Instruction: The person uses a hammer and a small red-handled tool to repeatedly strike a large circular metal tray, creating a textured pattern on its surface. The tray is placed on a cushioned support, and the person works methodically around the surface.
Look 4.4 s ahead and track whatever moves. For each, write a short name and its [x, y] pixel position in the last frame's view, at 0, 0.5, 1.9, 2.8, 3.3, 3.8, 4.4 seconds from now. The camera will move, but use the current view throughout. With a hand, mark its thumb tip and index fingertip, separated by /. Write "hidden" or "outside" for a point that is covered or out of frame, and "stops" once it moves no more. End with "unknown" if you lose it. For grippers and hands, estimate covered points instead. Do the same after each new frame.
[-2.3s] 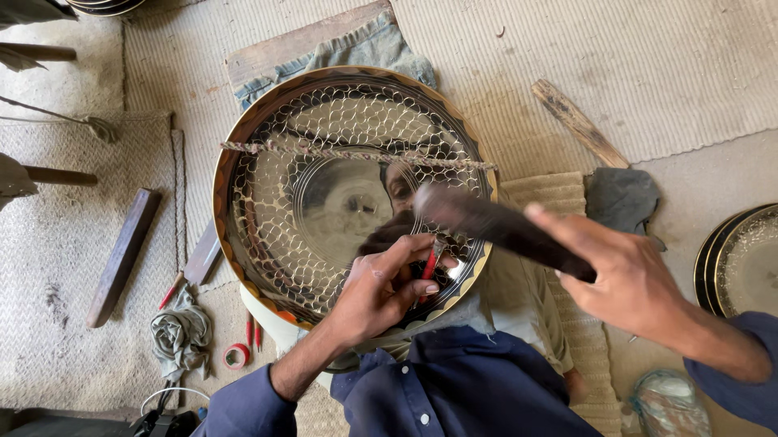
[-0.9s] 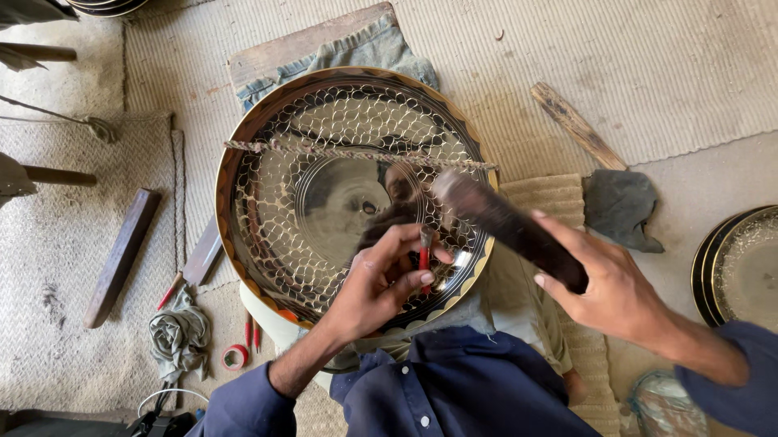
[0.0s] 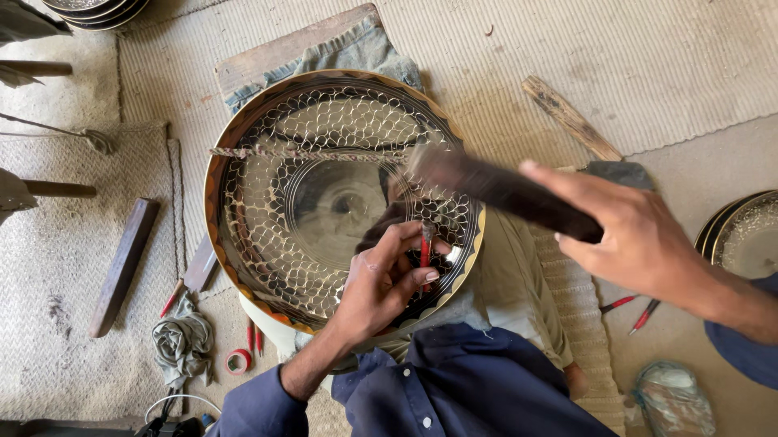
dark wooden mallet stick: [535, 204] [540, 192] [523, 223] [543, 204] [526, 215] [514, 213] [538, 158]
right hand: [557, 234]/[531, 172] [560, 245]/[530, 178] [555, 244]/[534, 174] [557, 227]/[559, 163] [540, 218]/[506, 173] [549, 222]/[501, 179] [546, 223]/[516, 154]

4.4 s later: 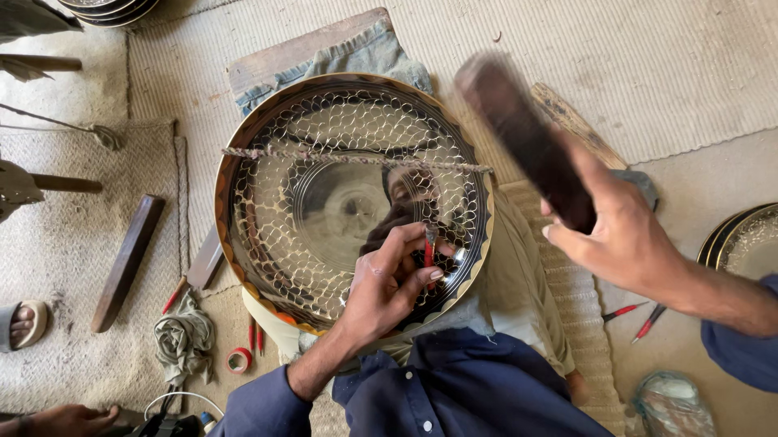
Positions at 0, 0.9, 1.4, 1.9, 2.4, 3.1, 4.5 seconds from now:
dark wooden mallet stick: [545, 164] [520, 219] [545, 220] [525, 223] [519, 219] stops
right hand: [551, 229]/[523, 160] [566, 242]/[521, 185] [516, 271]/[549, 229] [554, 243]/[530, 206] [540, 231]/[521, 171] [543, 227]/[525, 163] [551, 225]/[518, 164]

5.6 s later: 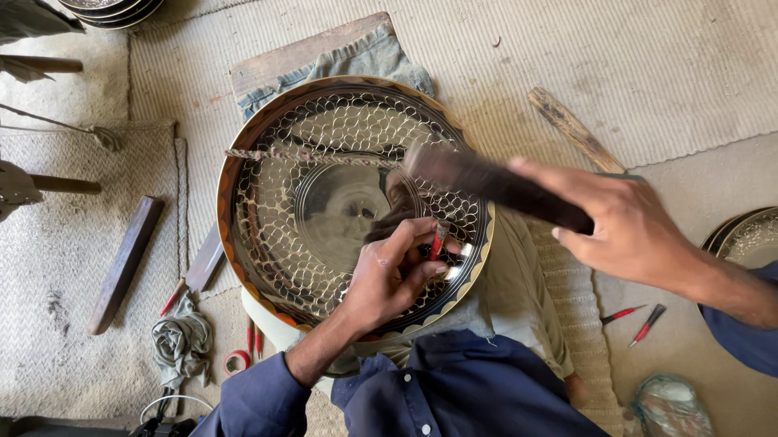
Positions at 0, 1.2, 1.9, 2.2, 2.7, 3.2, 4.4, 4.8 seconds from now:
dark wooden mallet stick: [525, 195] [524, 198] [518, 210] [534, 180] [602, 150] [511, 211] [512, 214] [510, 200]
right hand: [553, 227]/[523, 161] [545, 230]/[521, 161] [552, 231]/[515, 170] [547, 233]/[541, 156] [547, 228]/[566, 172] [547, 226]/[505, 176] [534, 219]/[511, 167] [547, 228]/[502, 176]

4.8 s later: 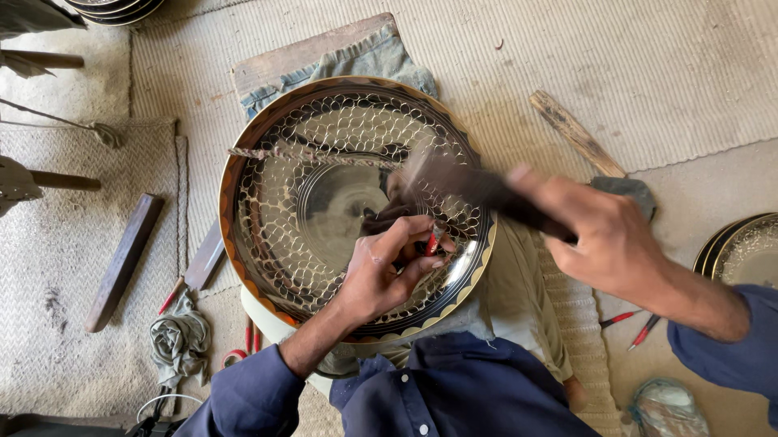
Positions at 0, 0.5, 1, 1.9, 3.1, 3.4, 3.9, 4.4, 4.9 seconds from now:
dark wooden mallet stick: [513, 203] [519, 219] [515, 209] [532, 225] [521, 215] [526, 212] [516, 201] [526, 168] [512, 200]
right hand: [549, 231]/[505, 178] [544, 232]/[534, 174] [540, 233]/[522, 171] [582, 242]/[531, 203] [551, 224]/[515, 184] [545, 214]/[526, 171] [542, 225]/[523, 164] [540, 216]/[527, 156] [545, 217]/[505, 169]

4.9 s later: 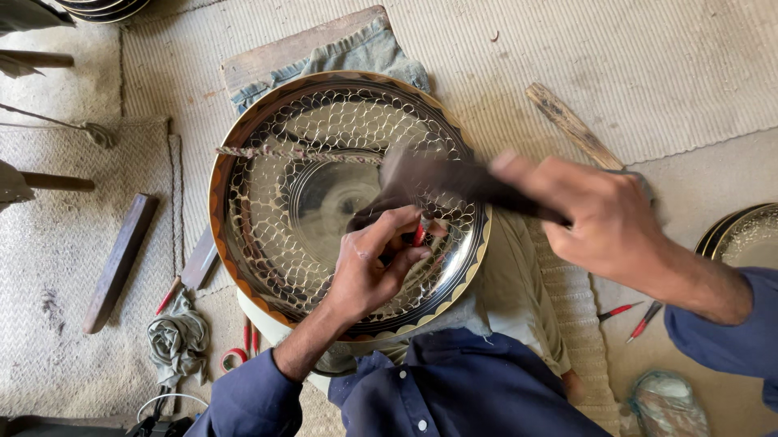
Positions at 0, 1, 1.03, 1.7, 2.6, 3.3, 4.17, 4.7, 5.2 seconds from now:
dark wooden mallet stick: [504, 194] [504, 190] [520, 171] [505, 198] [500, 209] [503, 200] [522, 164] [512, 217] [563, 240]
left hand: [423, 250]/[418, 213] [420, 254]/[416, 214] [420, 254]/[417, 214] [424, 255]/[424, 215] [418, 253]/[412, 215] [416, 256]/[412, 217] [417, 258]/[412, 219] [413, 255]/[410, 232] [423, 247]/[423, 202]
right hand: [539, 210]/[496, 163] [533, 220]/[522, 161] [533, 219]/[528, 157] [522, 230]/[516, 161] [528, 234]/[509, 180] [527, 222]/[501, 177] [530, 221]/[523, 153] [538, 224]/[505, 183] [510, 271]/[535, 251]

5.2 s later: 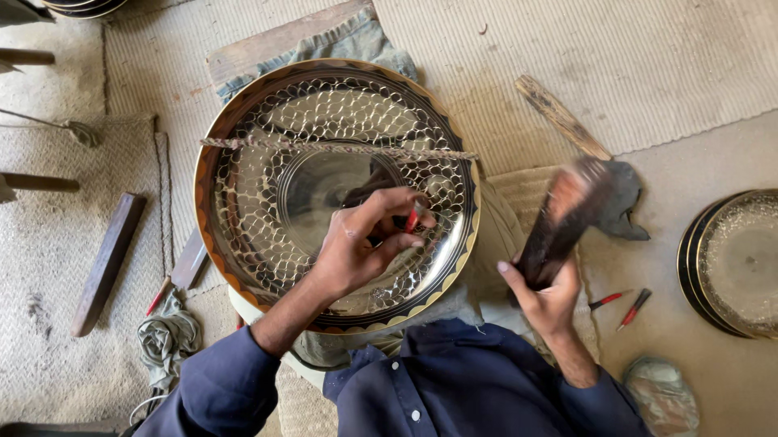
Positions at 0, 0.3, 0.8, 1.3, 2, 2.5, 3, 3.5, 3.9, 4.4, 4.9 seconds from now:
dark wooden mallet stick: [557, 233] [691, 217] [518, 210] [516, 208] [600, 149] [508, 193] [502, 192] [491, 153] [496, 57] [458, 110] [475, 150]
small red-handled metal punch: [412, 218] [418, 228] [418, 227] [418, 228] [412, 218] [413, 220] [411, 217] [384, 201] [391, 196] stops
left hand: [417, 238]/[417, 193] [418, 244]/[422, 204] [420, 246]/[424, 205] [421, 247]/[421, 209] [417, 236]/[415, 196] [417, 237]/[414, 205] [417, 231]/[414, 197] [404, 212]/[373, 180] [406, 209]/[384, 176] [402, 212]/[387, 182] [405, 211]/[391, 179]
right hand: [504, 264]/[529, 243] [587, 259]/[697, 215] [540, 236]/[547, 178] [553, 222]/[521, 170] [568, 197]/[635, 131] [526, 202]/[518, 146] [542, 200]/[501, 161] [534, 153]/[481, 124] [517, 129]/[510, 53] [497, 146]/[454, 99] [505, 157]/[478, 95]

